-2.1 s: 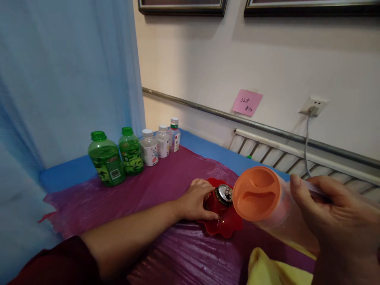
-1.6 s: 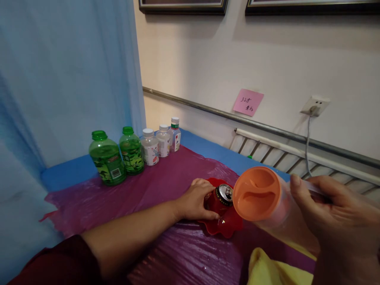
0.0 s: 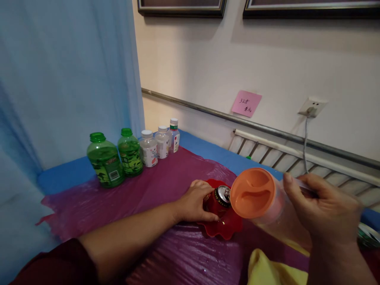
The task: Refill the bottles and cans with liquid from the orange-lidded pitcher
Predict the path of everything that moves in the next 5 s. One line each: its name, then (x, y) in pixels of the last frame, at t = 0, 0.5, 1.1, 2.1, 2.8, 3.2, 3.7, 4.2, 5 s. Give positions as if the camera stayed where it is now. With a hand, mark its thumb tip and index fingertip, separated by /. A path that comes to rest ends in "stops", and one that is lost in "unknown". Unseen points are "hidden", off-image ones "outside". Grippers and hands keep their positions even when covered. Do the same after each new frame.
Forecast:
orange-lidded pitcher: (267, 207) (270, 193) hidden (287, 194) stops
red can with dark rim: (218, 200) (217, 198) (217, 196) (216, 193) outside outside outside stops
left hand: (221, 225)/(218, 199) (219, 220)/(217, 194) (219, 215)/(219, 189) (221, 211)/(217, 182) (222, 200)/(225, 186) (221, 195)/(224, 185) (221, 198)/(224, 188) (214, 191)/(217, 182) (203, 172)/(198, 163)
right hand: (286, 178)/(298, 191) (309, 169)/(307, 182) unknown

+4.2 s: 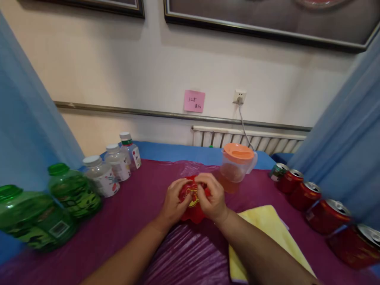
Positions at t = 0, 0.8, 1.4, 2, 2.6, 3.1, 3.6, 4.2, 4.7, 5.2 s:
green plastic bottle: (34, 221) (34, 221) (34, 221) (34, 221) (34, 221) (22, 230) (115, 193) (173, 171) (172, 177) (178, 176)
left hand: (191, 190)/(191, 181) (177, 178)/(169, 172) (157, 173)/(158, 175) (150, 174)/(151, 177) (158, 172)/(158, 174) (72, 223)/(16, 214) unknown
right hand: (198, 185)/(192, 183) (177, 217)/(177, 210) (168, 248)/(160, 240) outside/(150, 277) outside/(150, 278) outside/(157, 271) outside/(169, 271) (164, 270)/(169, 260) (167, 257)/(165, 252) (174, 225)/(169, 225)

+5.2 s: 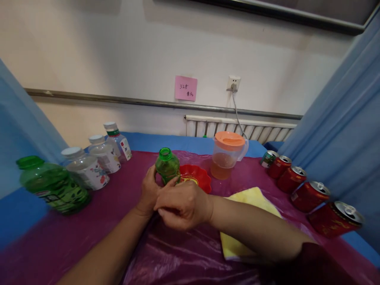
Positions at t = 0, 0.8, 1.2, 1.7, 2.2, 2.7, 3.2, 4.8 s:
folded yellow cloth: (249, 218) (249, 218) (249, 218) (249, 218) (249, 218) (278, 212) (276, 204) (238, 223)
left hand: (177, 177)/(165, 169) (176, 178)/(166, 166) (175, 178)/(167, 168) (178, 178)/(170, 168) (182, 179)/(174, 167) (181, 178)/(173, 165) (180, 177)/(172, 165) (179, 182)/(170, 167)
right hand: (160, 213)/(155, 214) (260, 135)/(258, 134) (246, 140)/(249, 142) (246, 140)/(251, 137) (240, 214)/(236, 194) (287, 193)/(286, 189) (294, 192)/(289, 187) (255, 127)/(258, 125)

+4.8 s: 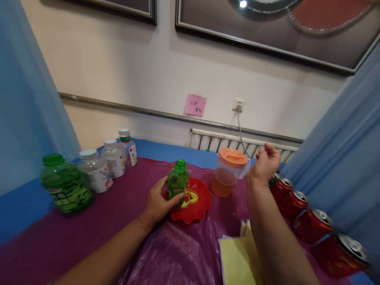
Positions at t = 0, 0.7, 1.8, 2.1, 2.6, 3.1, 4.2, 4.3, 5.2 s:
orange-lidded pitcher: (229, 172) hidden (226, 173) (217, 165) (213, 165) (206, 164) (199, 164) (198, 163) (204, 162)
green plastic bottle: (178, 182) (181, 185) (186, 190) (184, 191) (185, 191) stops
left hand: (183, 193)/(175, 178) (185, 195)/(180, 179) (190, 201)/(186, 181) (188, 203)/(183, 181) (188, 204)/(184, 183) (189, 204)/(187, 187) stops

